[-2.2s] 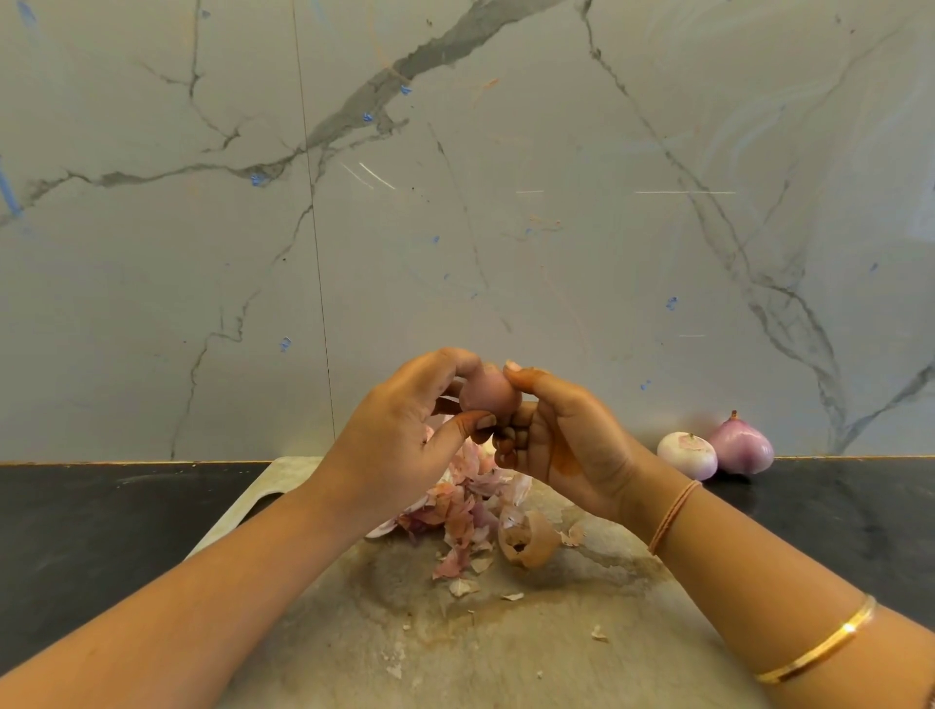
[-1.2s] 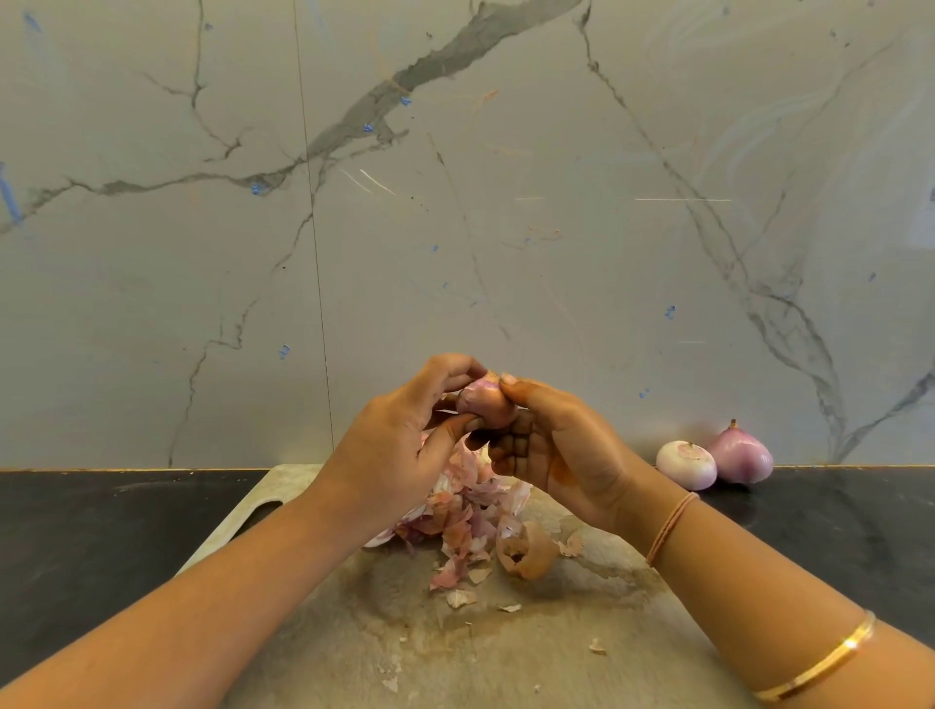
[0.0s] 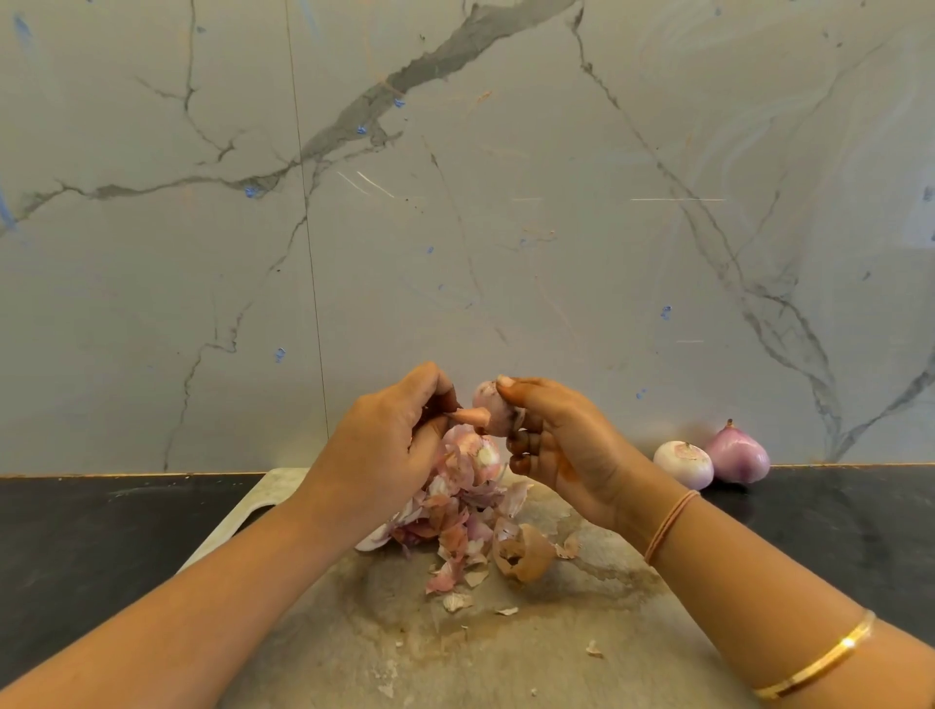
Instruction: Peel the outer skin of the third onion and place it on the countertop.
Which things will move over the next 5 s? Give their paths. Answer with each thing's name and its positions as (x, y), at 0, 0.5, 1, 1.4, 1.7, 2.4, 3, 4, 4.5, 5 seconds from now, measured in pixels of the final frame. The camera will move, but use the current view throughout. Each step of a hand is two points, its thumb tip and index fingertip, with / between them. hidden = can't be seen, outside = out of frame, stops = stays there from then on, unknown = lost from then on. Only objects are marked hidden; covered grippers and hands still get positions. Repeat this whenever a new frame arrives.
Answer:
small red onion: (494, 406) (506, 397) (475, 416) (472, 414) (466, 418) (474, 411) (475, 407) (482, 396) (489, 414) (483, 409)
left hand: (448, 415)/(457, 410) (420, 432)/(459, 422) (461, 408)/(463, 392) (459, 411)/(460, 395) (438, 412)/(454, 401) (453, 409)/(463, 392) (447, 403)/(460, 390) (412, 403)/(411, 400) (491, 444)/(495, 390) (482, 437)/(473, 405)
right hand: (490, 378)/(478, 395) (511, 377)/(490, 383) (457, 434)/(458, 386) (463, 437)/(455, 389) (461, 442)/(452, 393) (463, 432)/(462, 382) (462, 429)/(465, 380) (474, 402)/(481, 364) (515, 407)/(480, 399) (489, 396)/(458, 388)

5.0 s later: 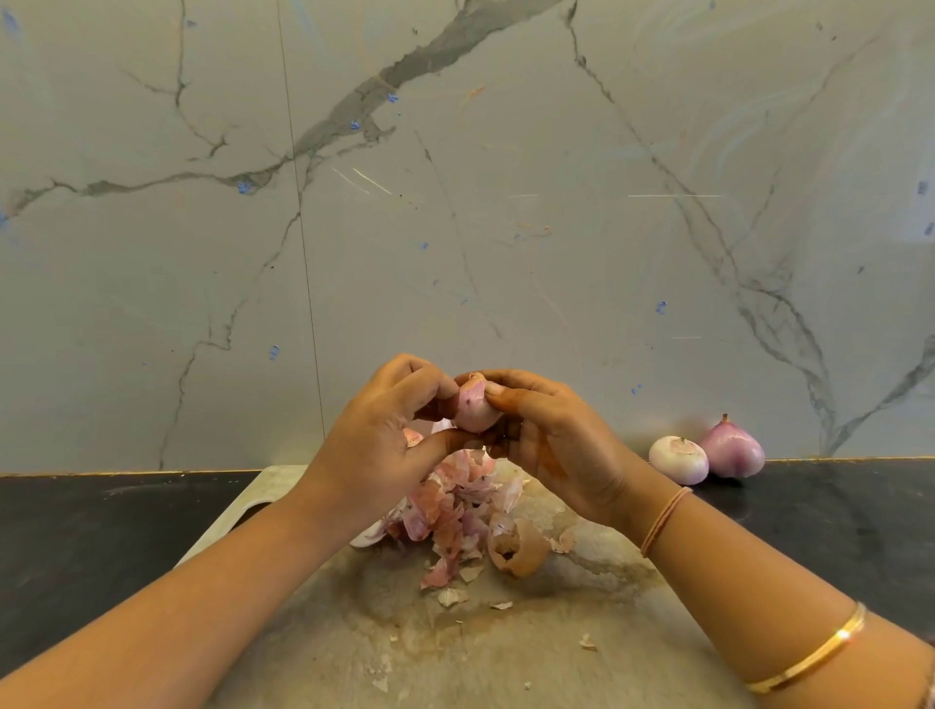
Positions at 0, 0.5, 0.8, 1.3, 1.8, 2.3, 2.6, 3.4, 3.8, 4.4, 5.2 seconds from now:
small red onion: (478, 405) (479, 402) (479, 403) (499, 389) (477, 403) (494, 390) (479, 401) (461, 423) (459, 423) (461, 423) (465, 410)
left hand: (476, 433)/(467, 401) (477, 427)/(468, 391) (465, 411)/(472, 400) (453, 421)/(460, 418) (460, 420)/(470, 392) (456, 417)/(461, 410) (444, 405)/(459, 372) (452, 408)/(472, 408) (436, 408)/(460, 400) (441, 406)/(449, 397) (415, 400)/(425, 398)
right hand: (483, 392)/(452, 384) (465, 400)/(452, 386) (470, 411)/(451, 387) (493, 382)/(489, 369) (474, 402)/(462, 382) (494, 378)/(485, 371) (479, 417)/(468, 376) (447, 439)/(431, 400) (448, 433)/(441, 395) (442, 434)/(455, 399) (458, 413)/(463, 380)

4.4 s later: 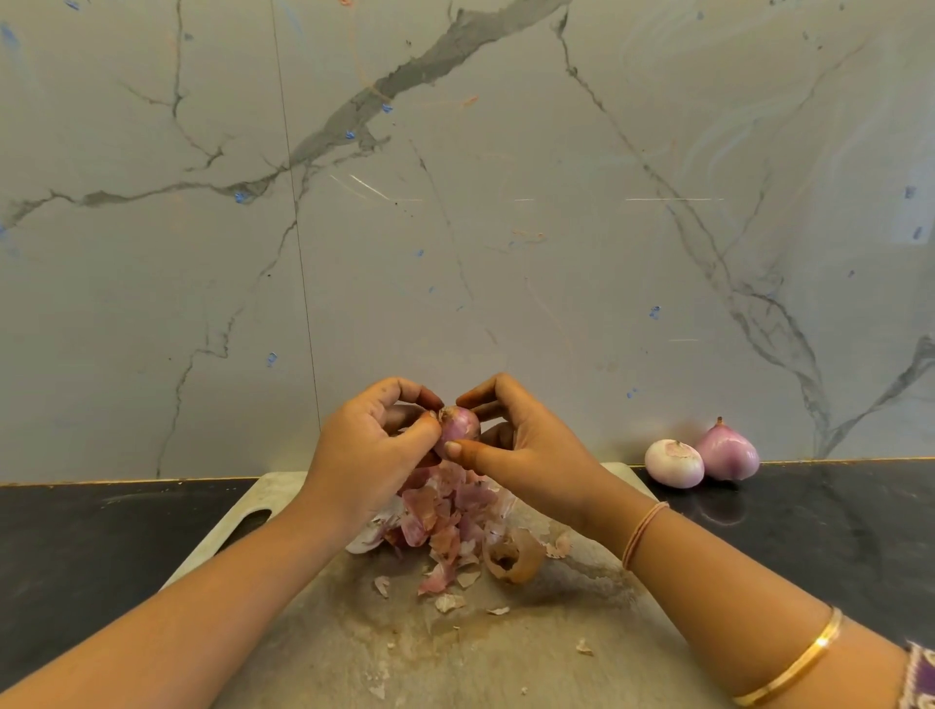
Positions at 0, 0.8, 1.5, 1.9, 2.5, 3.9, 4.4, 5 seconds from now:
small red onion: (457, 428) (461, 415) (461, 426) (456, 423) (469, 411) (472, 416) (479, 407) (470, 410)
left hand: (437, 411)/(445, 403) (412, 406)/(422, 403) (448, 419)/(452, 416) (432, 405)/(435, 400) (467, 443)/(462, 386) (445, 420)/(467, 411) (473, 438)/(471, 384) (454, 429)/(470, 394)
right hand: (438, 440)/(451, 405) (454, 419)/(459, 385) (448, 434)/(446, 403) (449, 430)/(444, 393) (475, 417)/(458, 390) (476, 402)/(456, 403) (483, 386)/(471, 400) (473, 391)/(461, 408)

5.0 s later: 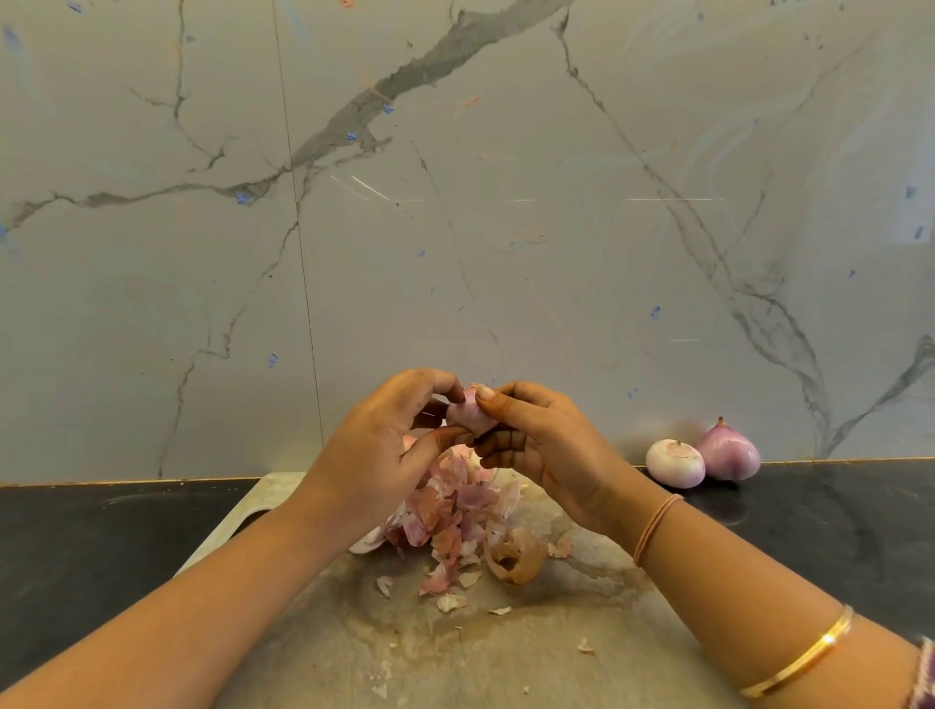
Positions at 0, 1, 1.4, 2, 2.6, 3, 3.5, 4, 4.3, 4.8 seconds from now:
left hand: (455, 429)/(471, 395) (460, 416)/(472, 399) (455, 414)/(469, 405) (455, 421)/(462, 404) (455, 424)/(462, 403) (459, 422)/(471, 383) (465, 422)/(465, 389) (458, 428)/(477, 386) (464, 421)/(469, 401) (443, 415)/(465, 380)
right hand: (474, 392)/(462, 408) (474, 392)/(463, 413) (495, 373)/(471, 402) (481, 380)/(455, 410) (488, 388)/(477, 375) (490, 376)/(456, 405) (492, 374)/(456, 406) (490, 375)/(458, 406) (492, 372)/(460, 404) (467, 401)/(469, 394)

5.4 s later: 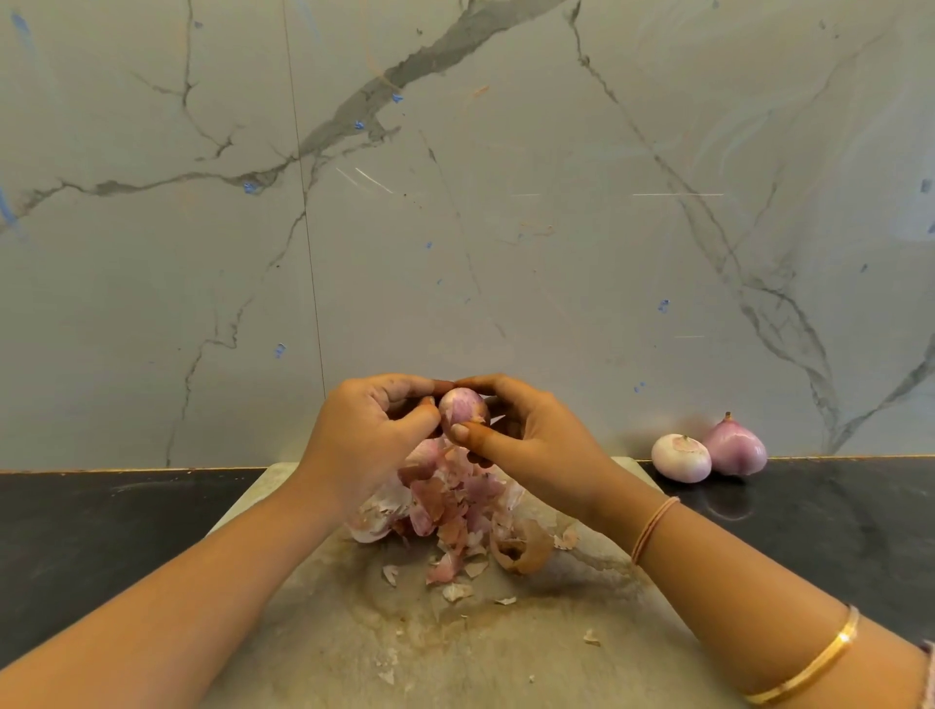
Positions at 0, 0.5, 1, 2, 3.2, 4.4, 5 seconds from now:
small red onion: (463, 414) (481, 417) (477, 410) (469, 411) (468, 402) (476, 405) (471, 396)
left hand: (435, 401)/(458, 386) (460, 411)/(464, 377) (428, 394)/(417, 374) (447, 403)/(458, 392) (415, 394)/(419, 388) (483, 414)/(462, 384) (493, 427)/(460, 369)
right hand: (447, 423)/(443, 386) (445, 427)/(471, 405) (442, 423)/(469, 392) (456, 431)/(449, 376) (455, 430)/(464, 374) (494, 383)/(460, 412) (498, 358)/(462, 398)

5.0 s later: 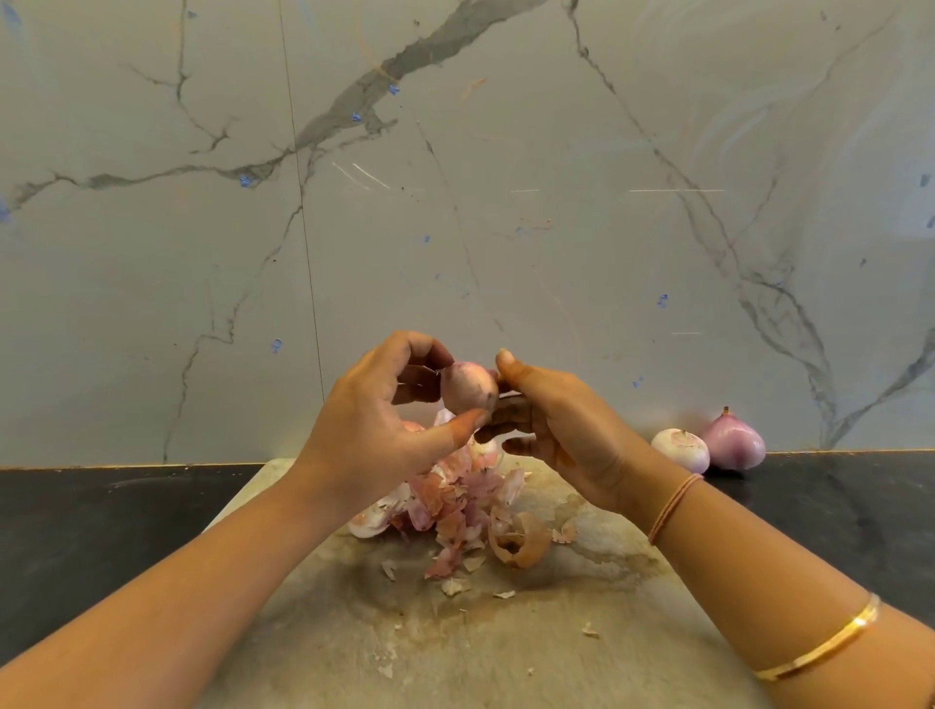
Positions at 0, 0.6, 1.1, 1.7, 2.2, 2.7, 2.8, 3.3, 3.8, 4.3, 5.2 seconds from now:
small red onion: (469, 390) (467, 378) (471, 384) (505, 355) (471, 378) (469, 366) (470, 366) (467, 379) (460, 394) (472, 391) (471, 397)
left hand: (492, 421)/(459, 363) (464, 390)/(457, 362) (437, 379)/(446, 370) (434, 361)/(443, 359) (480, 391)/(480, 347) (446, 362)/(457, 334) (449, 364)/(462, 340) (465, 376)/(462, 359) (431, 379)/(449, 381) (446, 384)/(457, 382) (458, 384)/(463, 379)
right hand: (497, 352)/(460, 393) (467, 393)/(457, 353) (476, 396)/(456, 378) (529, 349)/(481, 363) (492, 357)/(455, 396) (451, 385)/(474, 341) (456, 383)/(470, 342) (452, 396)/(460, 342) (453, 409)/(448, 354) (454, 407)/(463, 359) (462, 414)/(444, 366)

